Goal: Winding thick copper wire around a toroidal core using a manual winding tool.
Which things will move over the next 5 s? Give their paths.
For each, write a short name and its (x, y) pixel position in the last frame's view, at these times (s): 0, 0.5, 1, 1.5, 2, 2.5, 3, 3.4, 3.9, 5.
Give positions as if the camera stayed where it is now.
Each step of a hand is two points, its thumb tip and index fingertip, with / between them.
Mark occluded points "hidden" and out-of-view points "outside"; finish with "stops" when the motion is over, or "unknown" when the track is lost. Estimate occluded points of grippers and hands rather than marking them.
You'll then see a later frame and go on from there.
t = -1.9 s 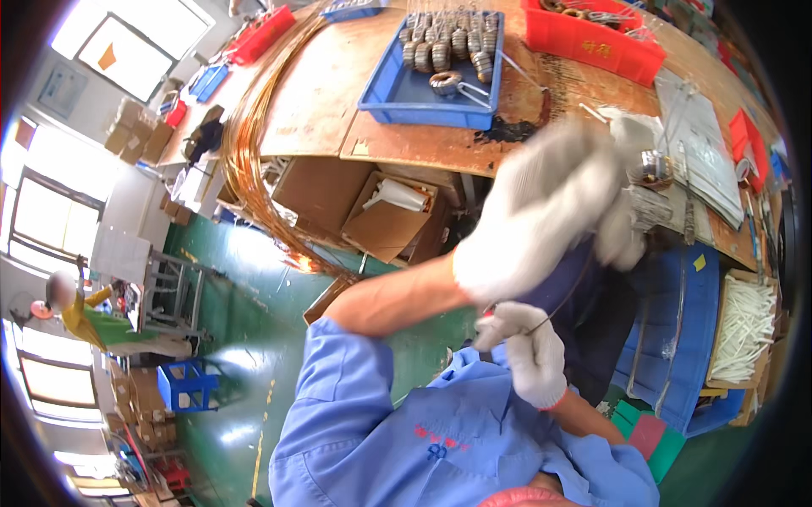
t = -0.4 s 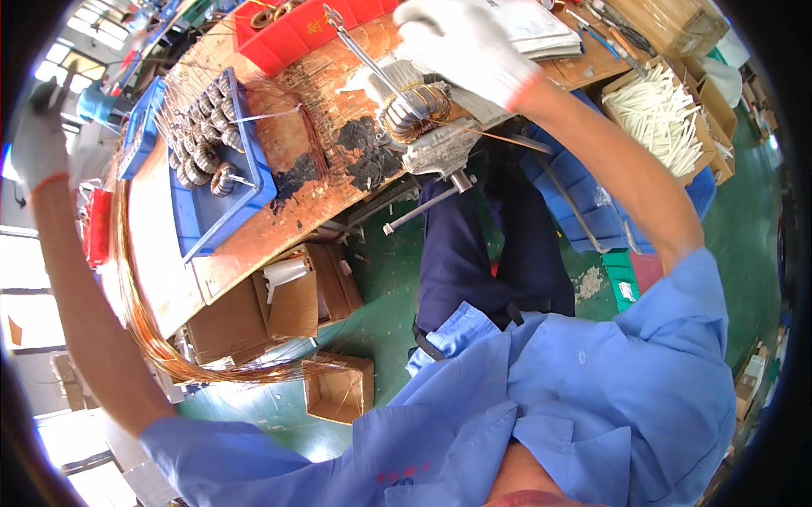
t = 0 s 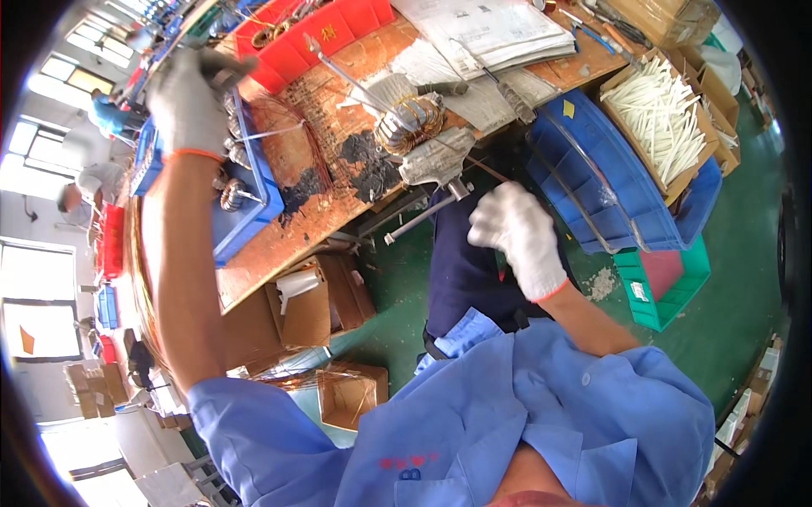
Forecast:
long strand of thick copper wire: (488, 170) (515, 210) (495, 193) (558, 189) (535, 320) (519, 286) (522, 277) (550, 233) (525, 222) (448, 319)
left hand: (193, 56)/(204, 45) (159, 126)/(174, 119) (225, 109)/(240, 100) (131, 190)/(129, 188) unknown
right hand: (516, 191)/(501, 185) (597, 217)/(586, 203) (540, 234)/(521, 231) (725, 239)/(718, 213) (677, 193)/(670, 204) (605, 166)/(586, 160) (561, 229)/(533, 254) (552, 264)/(524, 292) (549, 266)/(521, 292) (656, 199)/(641, 199)

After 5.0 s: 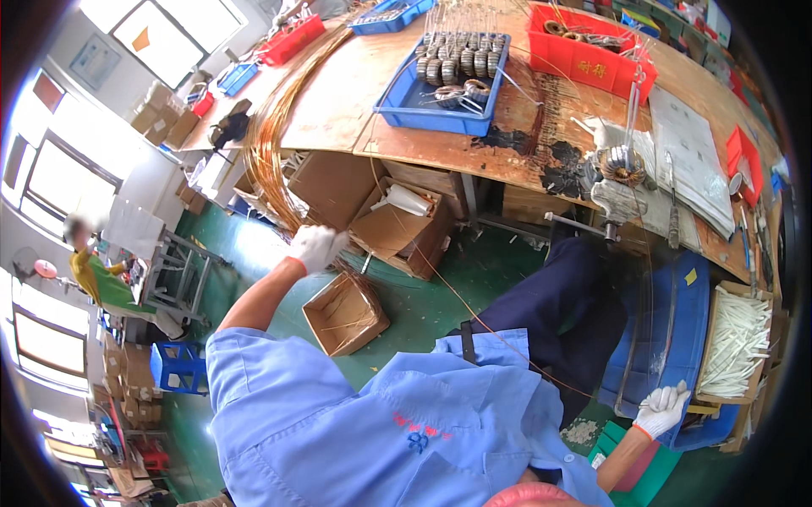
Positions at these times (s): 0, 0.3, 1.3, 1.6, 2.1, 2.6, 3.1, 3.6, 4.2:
long strand of thick copper wire: (488, 327) (476, 307) (625, 307) (612, 226) (703, 273) (704, 208) (621, 131) (750, 156) (576, 252)
left hand: (348, 244)/(346, 243) (409, 178)/(422, 193) (618, 184)/(623, 157) (622, 189)/(625, 163) (630, 189)/(627, 171) (628, 198)/(628, 173) (636, 192)/(627, 171) (632, 196)/(629, 172) (631, 194)/(624, 164)
right hand: (689, 389)/(682, 378) (684, 395)/(677, 384) (615, 374)/(625, 366) (603, 277)/(610, 257) (554, 100)/(552, 88) (686, 108)/(694, 107) (609, 169)/(619, 143) (631, 110)/(643, 100) (583, 90)/(574, 100)

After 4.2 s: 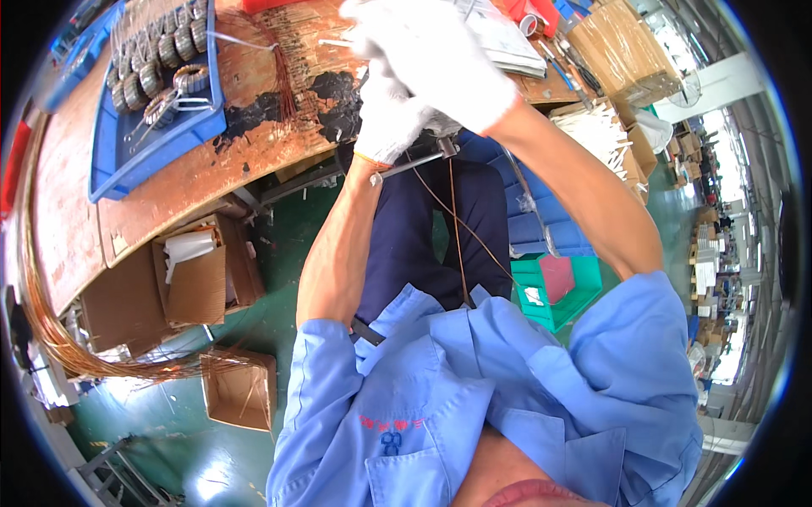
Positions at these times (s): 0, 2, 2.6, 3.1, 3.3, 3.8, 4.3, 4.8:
hook winding tool with taped shaft: (491, 82) (491, 82) (501, 165) (463, 106) (468, 105) (465, 109) (502, 175) (534, 392)
long strand of thick copper wire: (454, 215) (467, 32) (440, 18) (481, 17) (450, 14) (464, 25) (437, 100) (498, 163)
left hand: (446, 91)/(417, 63) (387, 66)/(404, 74) (408, 34)/(399, 35) (455, 32)/(447, 35) outside/(399, 10) (371, 114)/(373, 152) (376, 122)/(379, 162) (358, 117)/(377, 141)
right hand: outside/(351, 15) (515, 16)/(523, 18) (522, 193)/(503, 176) (477, 125)/(455, 132) (493, 135)/(471, 139) (489, 135)/(467, 138) (521, 217)/(499, 226) (549, 410)/(535, 408)

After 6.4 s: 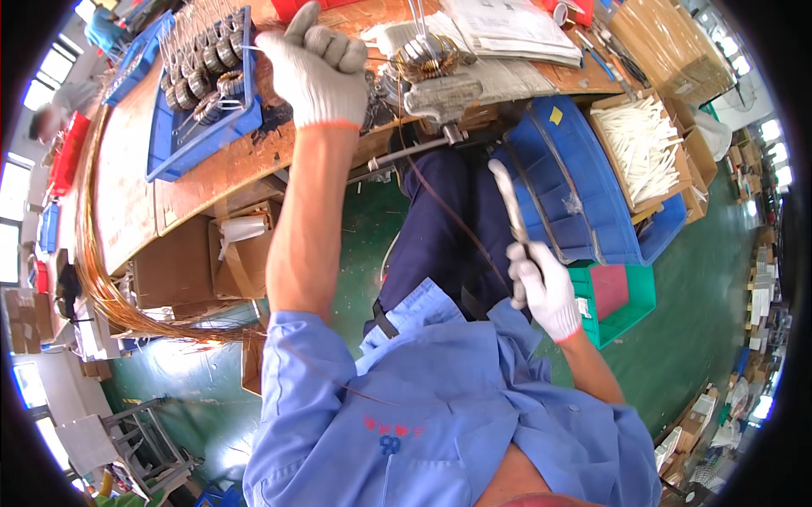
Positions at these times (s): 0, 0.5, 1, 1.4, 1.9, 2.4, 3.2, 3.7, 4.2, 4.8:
hook winding tool with taped shaft: (520, 233) (461, 93) (507, 408) (477, 419) (477, 141) (468, 462) (503, 360) (452, 118) (519, 391) (466, 288)
long strand of thick copper wire: (343, 384) (308, 227) (491, 265) (205, 405) (233, 211) (373, 497) (467, 213) (246, 338) (403, 285) (430, 201)
left hand: (258, 39)/(321, 10) outside (294, 33)/(250, 30) outside outside (347, 16)/(379, 16) (347, 46)/(314, 28) outside (427, 102)/(382, 50) outside
right hand: (527, 262)/(519, 266) (471, 125)/(474, 144) (519, 423)/(522, 412) (508, 409)/(506, 397) (483, 176)/(487, 197) (506, 459)/(509, 437) (516, 380)/(517, 377) (456, 149)/(448, 177) (538, 409)/(534, 400) (488, 318)/(487, 334)

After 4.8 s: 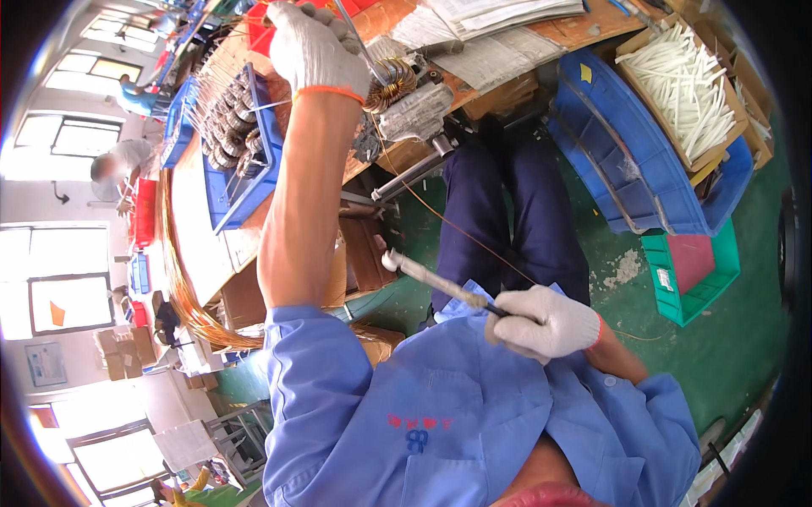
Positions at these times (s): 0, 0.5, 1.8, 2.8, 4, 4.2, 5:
hook winding tool with taped shaft: (475, 300) (455, 204) (395, 100) (501, 230) (411, 122) (462, 195) (402, 119)
long strand of thick copper wire: (438, 215) (418, 203) (378, 59) (418, 120) (381, 34) (417, 31) (380, 50)
left hand: (274, 6)/(305, 13) (291, 6)/(313, 9) (309, 3)/(334, 23) (268, 22)/(282, 41) outside/(355, 22) outside (349, 3)/(351, 23)
right hand: (495, 330)/(498, 344) (470, 236)/(471, 265) (402, 120)/(384, 144) (521, 268)/(514, 296) (430, 141)/(415, 176) (494, 228)/(489, 267) (427, 152)/(412, 182)

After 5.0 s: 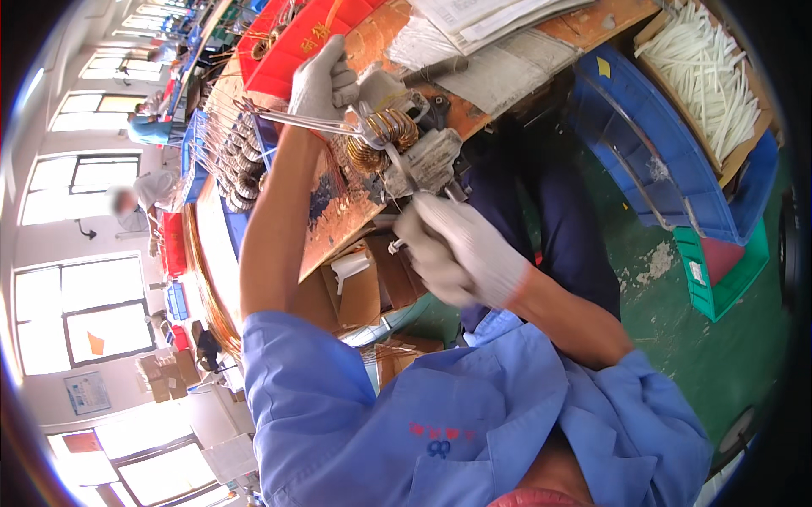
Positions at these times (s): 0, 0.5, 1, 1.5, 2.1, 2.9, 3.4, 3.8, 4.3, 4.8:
hook winding tool with taped shaft: (407, 175) (572, 313) (485, 281) (471, 236) (574, 343) (517, 301) (533, 72) hidden hidden hidden
long strand of thick copper wire: (374, 86) (553, 310) (417, 176) (393, 96) (538, 261) (438, 191) (483, 196) (458, 152) (451, 109) (355, 282)
left hand: (332, 33)/(339, 54) (492, 69)/(459, 98) (346, 21)/(356, 30) outside/(395, 17) (519, 162)/(491, 162) (381, 158)/(367, 98) (409, 148)/(394, 114) (416, 149)/(398, 115) (422, 134)/(404, 115) (426, 127)/(405, 112)
right hand: (438, 208)/(425, 245) (589, 347)/(584, 372) (515, 304)/(521, 346) (503, 262)/(506, 306) (583, 356)/(576, 388) (544, 325)/(546, 363) (518, 82)/(530, 88) (484, 149)/(487, 151) (561, 104)/(559, 106) (373, 313)/(356, 297)

